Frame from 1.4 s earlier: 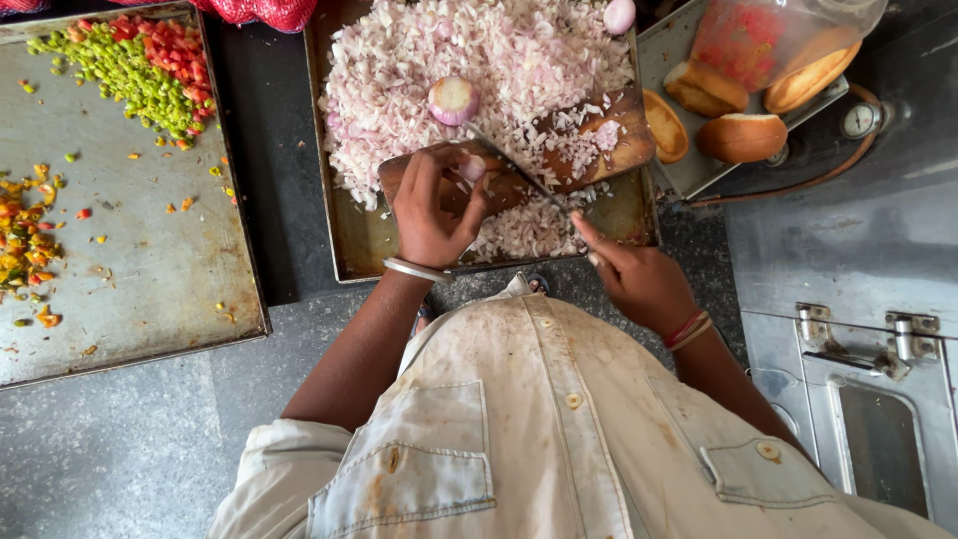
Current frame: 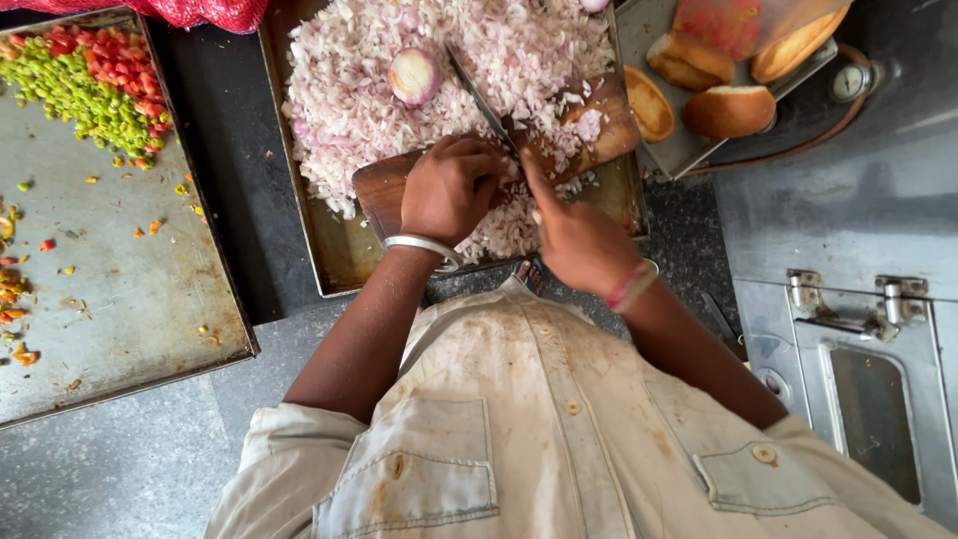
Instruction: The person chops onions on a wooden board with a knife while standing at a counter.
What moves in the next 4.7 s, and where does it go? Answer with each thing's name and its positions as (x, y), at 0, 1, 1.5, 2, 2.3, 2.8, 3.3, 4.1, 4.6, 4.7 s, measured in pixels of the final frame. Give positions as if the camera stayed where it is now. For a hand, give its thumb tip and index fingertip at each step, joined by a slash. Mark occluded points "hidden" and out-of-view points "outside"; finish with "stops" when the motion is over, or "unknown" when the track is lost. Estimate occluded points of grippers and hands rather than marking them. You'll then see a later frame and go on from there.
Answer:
long knife with red handle: (494, 120) (495, 120) (500, 135) (499, 141) (493, 128) (503, 149) (496, 136) (504, 133) (493, 125) (493, 130)
right hand: (542, 227)/(540, 155) (537, 211)/(529, 134) (557, 223)/(537, 151) (547, 230)/(535, 154) (531, 222)/(520, 141) (547, 236)/(536, 159) (541, 225)/(532, 150) stops

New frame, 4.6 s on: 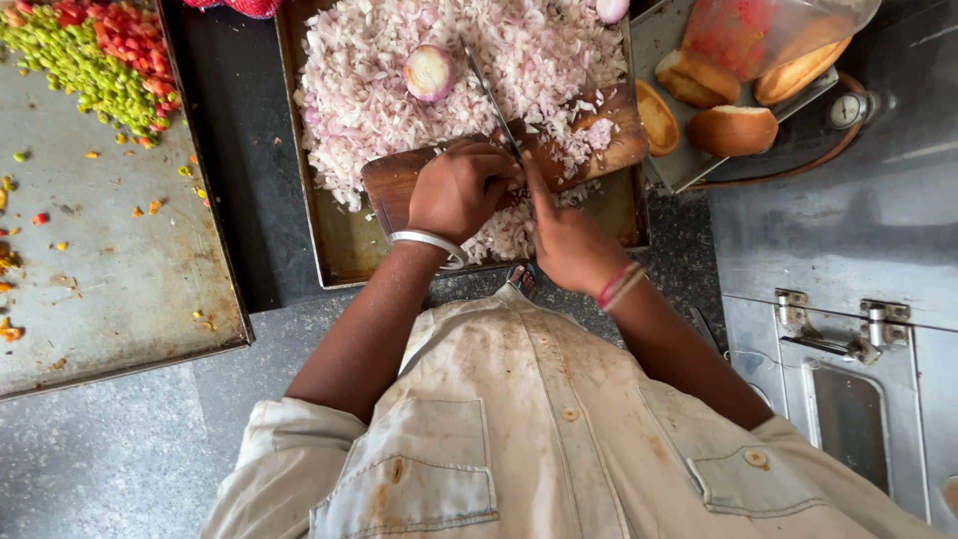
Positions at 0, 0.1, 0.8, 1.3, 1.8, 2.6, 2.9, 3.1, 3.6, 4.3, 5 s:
long knife with red handle: (504, 126) (505, 130) (511, 140) (499, 131) (511, 149) (518, 142) (510, 140) (510, 146) (504, 130) (514, 139) (515, 146)
left hand: (510, 181)/(511, 174) (506, 181)/(511, 176) (502, 180)/(505, 177) (501, 181)/(509, 176) (500, 179)/(505, 178) (521, 191)/(504, 156) (513, 184)/(500, 166) (515, 178)/(504, 166) (507, 175)/(510, 165) (506, 174)/(505, 170) (500, 174)/(503, 171)
right hand: (532, 228)/(536, 150) (538, 224)/(542, 152) (550, 222)/(549, 153) (525, 221)/(525, 148) (540, 218)/(536, 148) (559, 234)/(551, 158) (534, 247)/(538, 172) (538, 239)/(540, 163) (523, 230)/(531, 165) (545, 239)/(546, 165) (543, 215)/(538, 147)

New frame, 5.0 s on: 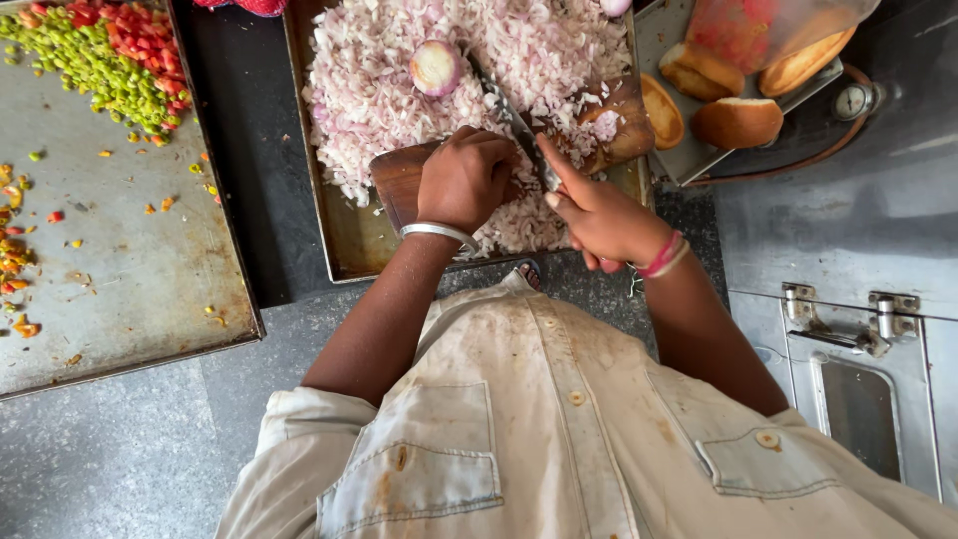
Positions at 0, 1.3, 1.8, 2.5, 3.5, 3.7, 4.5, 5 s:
long knife with red handle: (522, 135) (517, 134) (498, 116) (498, 113) (505, 113) (511, 121) (507, 121) (483, 123)
left hand: (507, 163)/(510, 161) (505, 169)/(508, 167) (505, 165)/(509, 165) (504, 166)/(508, 166) (509, 164)/(509, 163) (509, 166)/(510, 164) (502, 142)/(499, 134) (465, 180)/(422, 106)
right hand: (551, 203)/(545, 135) (560, 213)/(545, 138) (543, 222)/(535, 138) (543, 214)/(538, 138) (537, 233)/(534, 139) (541, 212)/(545, 134) (549, 223)/(539, 156) (535, 223)/(527, 156)

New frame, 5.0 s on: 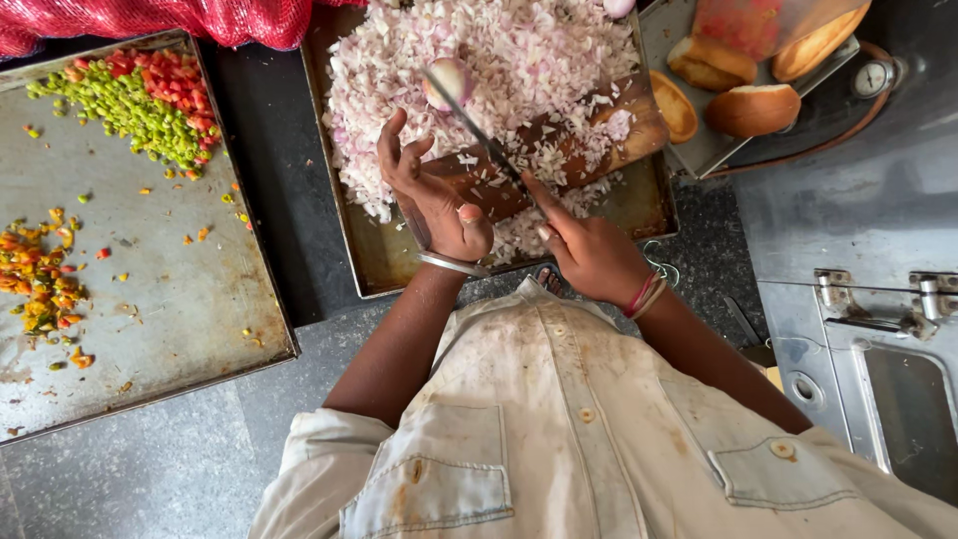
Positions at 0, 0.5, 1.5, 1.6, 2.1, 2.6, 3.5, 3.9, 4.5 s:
long knife with red handle: (486, 142) (471, 162) (439, 176) (456, 177) (540, 154) (549, 99) (578, 92) (616, 86) (574, 105)
large peeled red onion piece: (446, 84) (446, 84) (446, 84) (446, 84) (446, 84) (446, 84) (446, 84) (489, 99) (560, 169)
left hand: (469, 203)/(424, 133) (474, 198)/(432, 131) (471, 215)/(430, 137) (473, 214)/(432, 137) (479, 185)/(422, 128) (498, 141)/(437, 115) (515, 156)/(480, 101) (503, 108)/(497, 71) (581, 200)/(552, 141)
right hand: (546, 236)/(533, 171) (534, 241)/(510, 177) (515, 245)/(481, 190) (527, 239)/(495, 184) (636, 216)/(590, 171) (664, 91)/(608, 77) (642, 174)/(618, 110) (670, 193)/(656, 132) (614, 193)/(621, 172)

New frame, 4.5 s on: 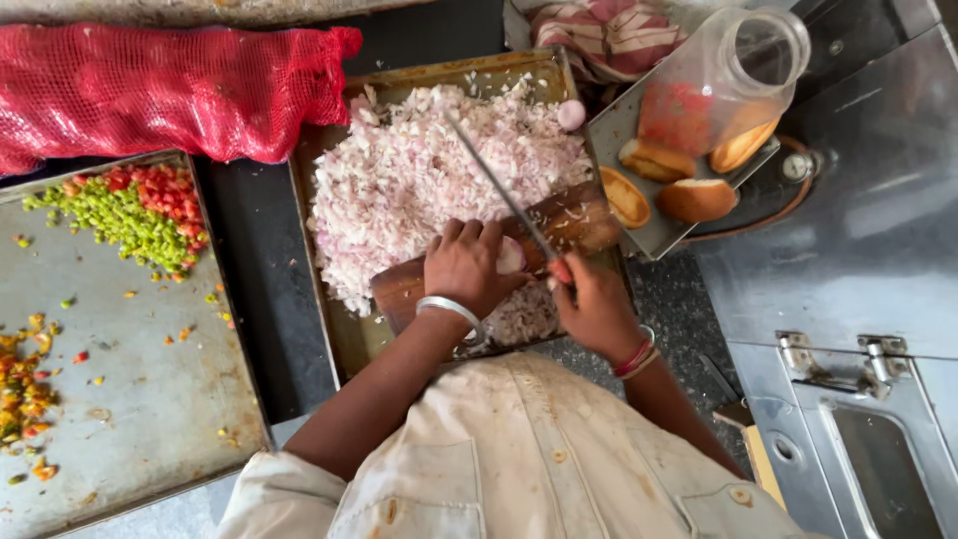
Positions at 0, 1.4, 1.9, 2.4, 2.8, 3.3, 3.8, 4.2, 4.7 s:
long knife with red handle: (512, 205) (476, 206) (473, 209) (465, 220) (465, 214) (489, 295) (493, 296) (544, 281) (436, 215)
large peeled red onion piece: (506, 256) (485, 242) (486, 241) (479, 246) (480, 244) (470, 247) (453, 242) (442, 246) (443, 258)
left hand: (525, 282)/(496, 234) (490, 265)/(467, 234) (488, 266)/(467, 236) (488, 262)/(463, 238) (489, 260)/(470, 234) (490, 263)/(481, 222) (454, 276)/(454, 259) (433, 252)/(433, 243) (448, 258)/(434, 254)
right hand: (552, 275)/(557, 257) (519, 293)/(529, 262) (517, 291)/(526, 265) (521, 295)/(530, 282) (523, 298)/(534, 282) (507, 290)/(507, 308) (536, 334)/(539, 343) (625, 359)/(624, 361) (480, 279)/(481, 269)

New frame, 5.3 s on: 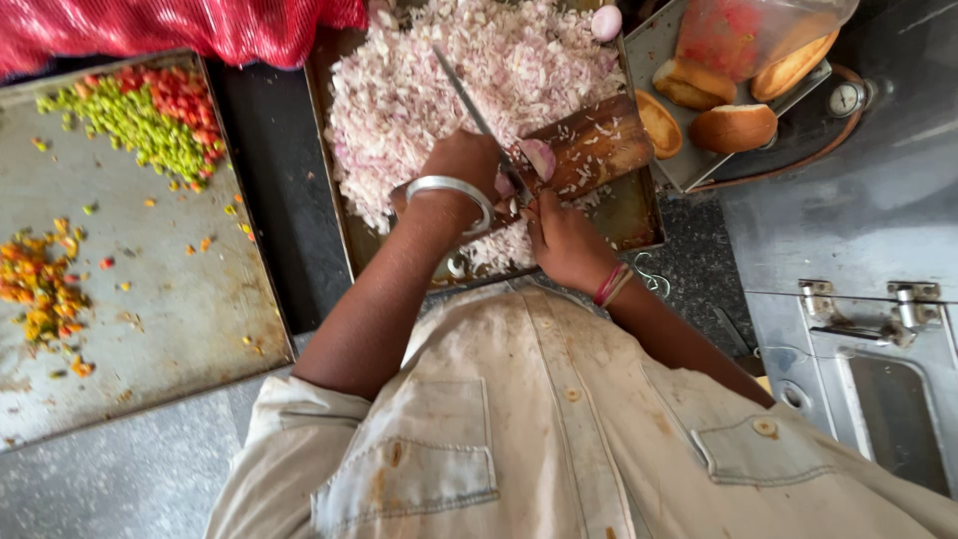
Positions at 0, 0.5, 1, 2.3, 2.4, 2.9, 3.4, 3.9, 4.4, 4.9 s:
long knife with red handle: (491, 138) (493, 146) (497, 148) (502, 150) (498, 127) (498, 130) (495, 140) (492, 161) (493, 162) (488, 153)
left hand: (488, 190)/(482, 170) (501, 184)/(479, 175) (507, 181)/(487, 175) (501, 180)/(479, 175) (499, 181)/(479, 172) (487, 186)/(479, 167) stops
right hand: (526, 218)/(536, 213) (531, 230)/(540, 223) (529, 223)/(538, 217) (539, 228)/(549, 223) (531, 208)/(542, 205) (531, 212)/(541, 208) (531, 227)/(539, 220) (535, 240)/(545, 232) (529, 238)/(541, 232) (523, 236)/(539, 223)

